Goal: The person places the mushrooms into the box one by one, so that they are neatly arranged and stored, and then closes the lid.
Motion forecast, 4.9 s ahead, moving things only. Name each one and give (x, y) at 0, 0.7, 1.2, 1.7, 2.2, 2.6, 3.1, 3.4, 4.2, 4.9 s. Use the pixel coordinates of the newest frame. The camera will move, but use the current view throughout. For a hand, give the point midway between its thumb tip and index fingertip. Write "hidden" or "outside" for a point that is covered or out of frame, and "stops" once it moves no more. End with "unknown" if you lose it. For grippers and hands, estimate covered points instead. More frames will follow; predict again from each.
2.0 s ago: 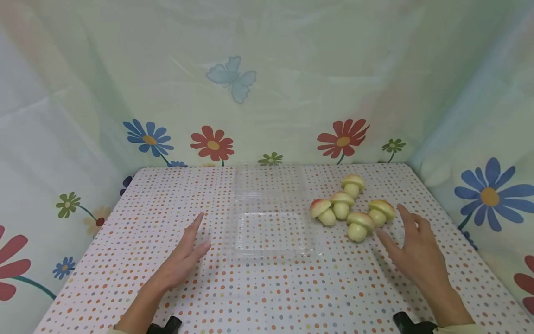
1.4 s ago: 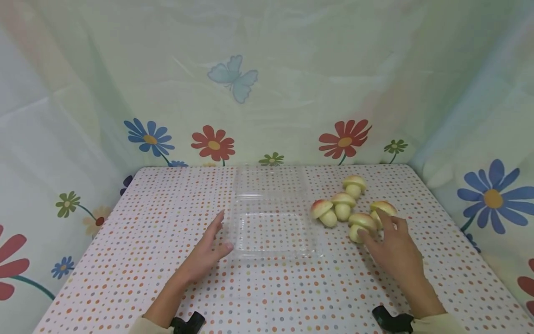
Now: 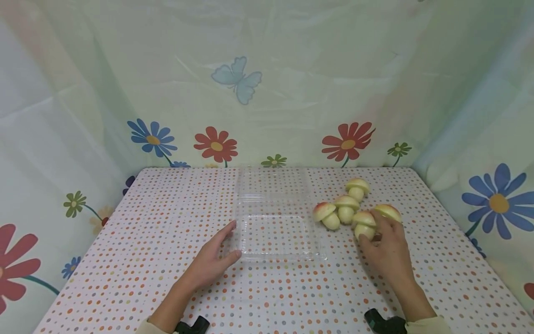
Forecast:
toy mushroom with reddish cap: (365, 225) (364, 217) (359, 214) (352, 210) (344, 207) (338, 205) (329, 203) (322, 202) (310, 201) (298, 201)
right hand: (380, 224) (378, 217) (373, 213) (367, 209) (358, 205) (353, 205) (343, 202) (335, 202) (323, 202) (311, 201)

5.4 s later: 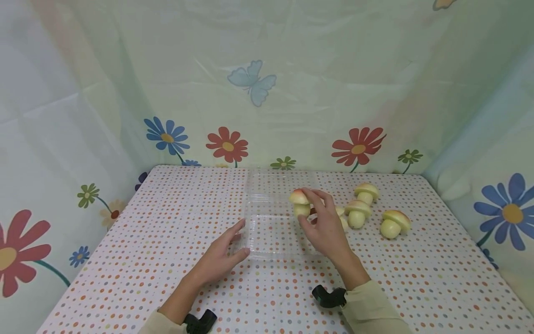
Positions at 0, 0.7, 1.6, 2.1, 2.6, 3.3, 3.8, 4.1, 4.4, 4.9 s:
toy mushroom with reddish cap: (301, 202) (293, 204) (281, 206) (273, 208) (266, 209) (259, 213) (259, 216) stops
right hand: (313, 202) (305, 205) (291, 206) (284, 207) (276, 209) (269, 213) stops

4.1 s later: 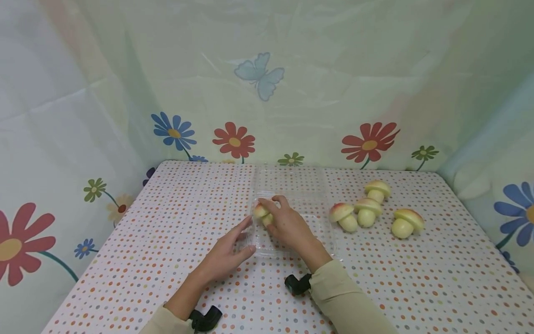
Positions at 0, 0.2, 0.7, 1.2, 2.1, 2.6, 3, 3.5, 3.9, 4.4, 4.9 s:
right hand: (275, 212) (275, 212) (276, 213) (277, 213) (288, 203) (295, 200) (300, 199) (307, 197) (315, 195) (323, 194) (336, 193)

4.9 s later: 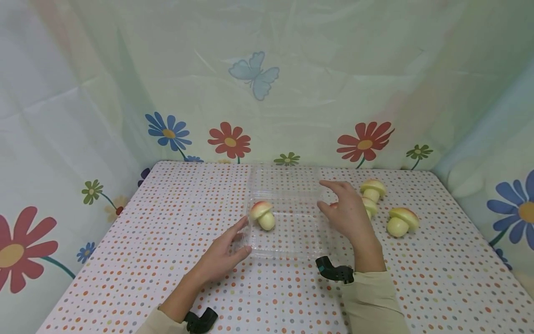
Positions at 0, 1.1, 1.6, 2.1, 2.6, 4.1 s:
toy mushroom with reddish cap: (341, 216) (341, 216) (339, 214) (335, 220) (337, 219) (348, 205)
right hand: (332, 192) (350, 203) (347, 209) (344, 215) (348, 214) (358, 200)

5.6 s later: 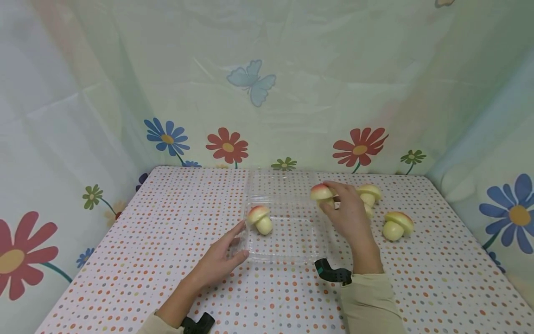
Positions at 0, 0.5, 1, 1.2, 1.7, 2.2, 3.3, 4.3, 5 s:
toy mushroom with reddish cap: (324, 196) (312, 196) (301, 195) (298, 197) (289, 202) (284, 208) (280, 217) stops
right hand: (336, 193) (323, 193) (312, 193) (309, 195) (298, 200) (294, 206) (290, 213) (290, 214) (293, 207)

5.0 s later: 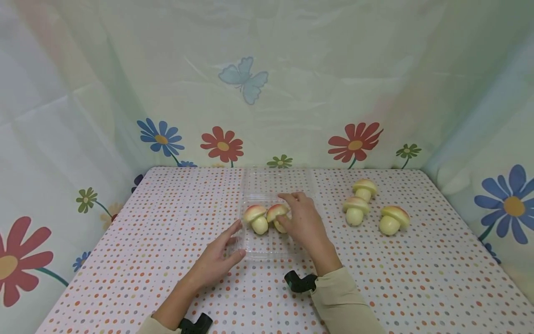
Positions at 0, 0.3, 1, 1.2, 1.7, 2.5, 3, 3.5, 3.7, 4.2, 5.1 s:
right hand: (290, 205) (293, 201) (311, 190) (315, 189) (326, 187) (339, 185) (346, 185) (356, 189) (361, 191) (365, 198) (362, 205)

